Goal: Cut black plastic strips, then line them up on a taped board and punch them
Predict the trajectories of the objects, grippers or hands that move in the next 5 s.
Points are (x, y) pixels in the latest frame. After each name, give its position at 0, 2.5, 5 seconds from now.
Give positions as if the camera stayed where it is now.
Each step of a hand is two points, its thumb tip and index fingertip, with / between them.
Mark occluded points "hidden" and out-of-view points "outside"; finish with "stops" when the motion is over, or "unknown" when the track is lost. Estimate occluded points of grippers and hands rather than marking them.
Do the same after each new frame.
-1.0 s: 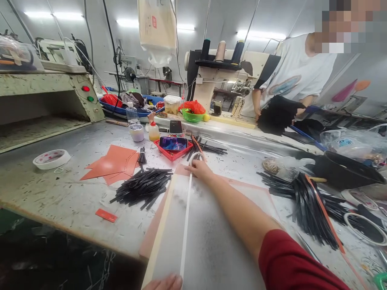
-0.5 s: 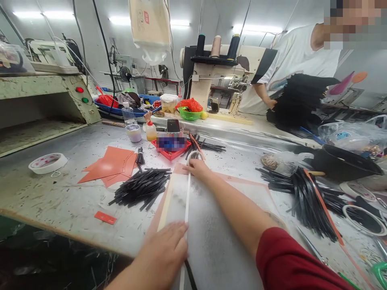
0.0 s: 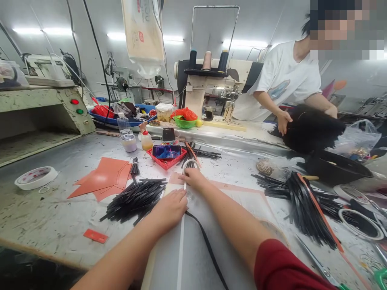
thin white tape roll: (191, 167) (205, 150) (197, 170)
long black plastic strip: (209, 244) outside outside
left hand: (184, 205)/(186, 203) outside outside
right hand: (179, 177)/(183, 177) (194, 166)/(197, 164) (188, 181)/(191, 178)

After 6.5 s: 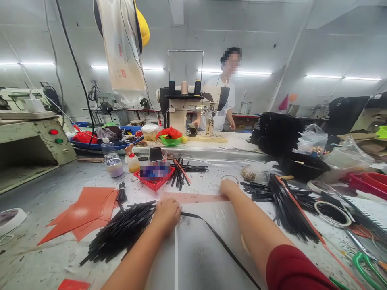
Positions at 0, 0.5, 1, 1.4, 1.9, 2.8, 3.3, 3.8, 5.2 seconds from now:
thin white tape roll: (229, 181) (231, 192) stops
long black plastic strip: (223, 241) (196, 212) hidden hidden hidden hidden hidden hidden hidden
translucent white taped board: (206, 254) (206, 254) (206, 254) (225, 279) (223, 276) (224, 274) (224, 274) (224, 273) (215, 262)
left hand: (179, 206)/(178, 211) (176, 192)/(172, 199) unknown
right hand: (219, 189)/(221, 186) (195, 259)/(190, 254) outside outside outside outside outside outside outside

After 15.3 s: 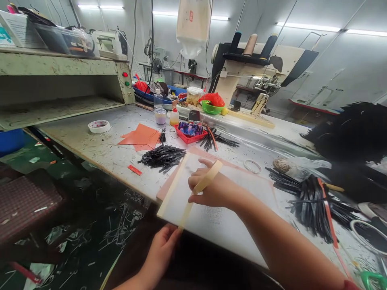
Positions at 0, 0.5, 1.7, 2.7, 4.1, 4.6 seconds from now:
beige masking tape roll: (207, 177) (206, 175) (217, 140) (207, 151) (211, 134) (215, 136)
translucent white taped board: (219, 205) (219, 205) (215, 192) (217, 183) stops
left hand: (183, 225)/(179, 239) (180, 225)/(179, 226) (177, 208)/(181, 212) (180, 212)/(183, 204) (192, 177)/(197, 179) (191, 177)/(196, 178)
right hand: (190, 200)/(198, 195) (188, 198)/(196, 191) (221, 147)/(204, 142) (198, 162)/(197, 156) (209, 130)/(202, 135) (211, 132)/(206, 132)

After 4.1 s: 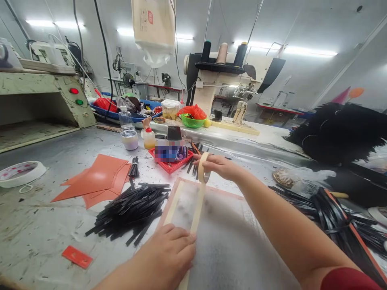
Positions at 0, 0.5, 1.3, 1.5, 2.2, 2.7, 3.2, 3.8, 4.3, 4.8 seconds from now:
beige masking tape roll: (204, 168) (208, 164) (206, 169) (205, 169) (209, 165) (210, 166) (225, 172) (229, 176) outside hidden
left hand: (188, 257)/(197, 258) (186, 254)/(196, 256) (188, 222)/(197, 214) (193, 214)/(200, 203) (197, 197)/(200, 195) (196, 197)/(200, 194) (198, 193)/(199, 185) (208, 168)/(203, 171) outside unknown
right hand: (201, 165)/(192, 167) (202, 160)/(195, 159) (195, 183)/(197, 151) (195, 183)/(197, 151) (202, 179)/(204, 184) (196, 172)/(198, 174) (208, 176)/(206, 180) (213, 182)/(206, 179) outside/(205, 251) unknown

